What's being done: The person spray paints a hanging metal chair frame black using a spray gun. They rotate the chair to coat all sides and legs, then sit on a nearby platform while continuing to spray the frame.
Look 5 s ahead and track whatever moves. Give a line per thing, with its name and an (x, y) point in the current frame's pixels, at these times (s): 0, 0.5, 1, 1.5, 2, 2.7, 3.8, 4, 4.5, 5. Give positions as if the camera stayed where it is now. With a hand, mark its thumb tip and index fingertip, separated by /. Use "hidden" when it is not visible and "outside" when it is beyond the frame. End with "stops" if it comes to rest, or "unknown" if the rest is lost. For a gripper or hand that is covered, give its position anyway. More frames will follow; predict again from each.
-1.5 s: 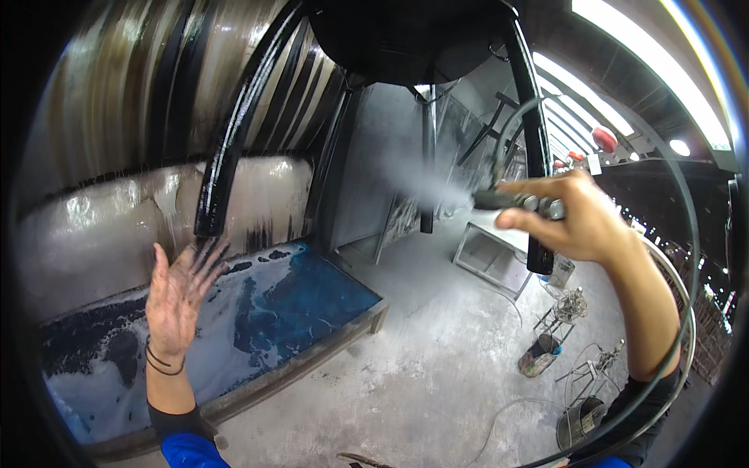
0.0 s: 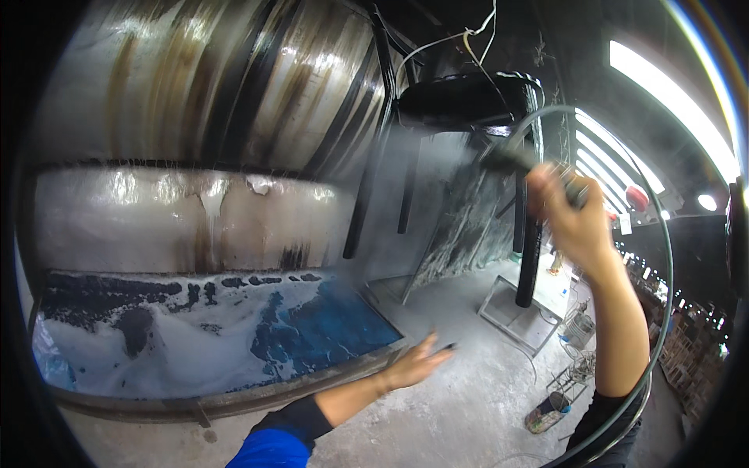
spray gun with hose: (532, 172) (475, 13) (455, 43) (444, 207) outside outside hidden (108, 452) hidden hidden
left hand: (450, 351)/(434, 333) (248, 428)/(238, 432) (238, 412)/(232, 415) (235, 427)/(232, 429) (240, 464)/(235, 464) outside unknown
right hand: (526, 171)/(518, 178) outside/(476, 31) (427, 45)/(461, 59) (419, 225)/(441, 201) (421, 466)/outside outside unknown

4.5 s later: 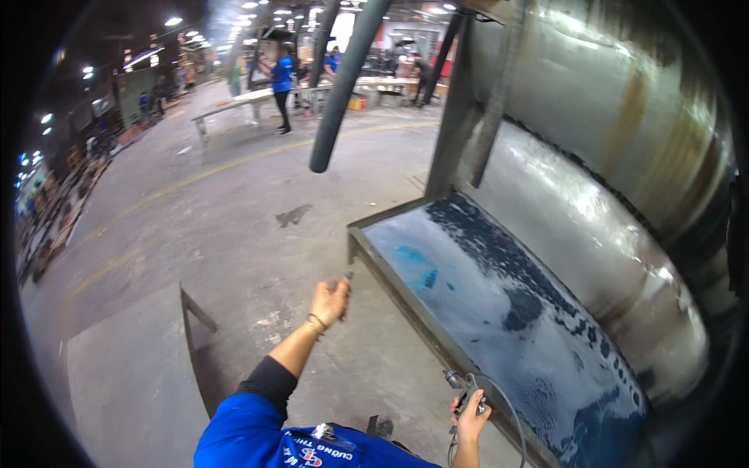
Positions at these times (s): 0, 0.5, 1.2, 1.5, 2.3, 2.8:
spray gun with hose: (465, 391) (418, 374) (409, 370) (411, 370) (435, 369) (443, 377)
matte grey chair frame: (421, 29) (421, 29) (421, 29) (421, 29) (421, 29) (455, 50)
left hand: (346, 280)/(349, 295) (367, 350)/(366, 339) (362, 347)/(360, 344) (358, 351)/(358, 350) (368, 197)/(320, 153) (333, 163)/(323, 121)
right hand: (481, 389)/(460, 403) (428, 374)/(420, 387) (419, 368)/(414, 385) (419, 370)/(415, 385) (445, 365)/(431, 382) (453, 378)/(432, 390)

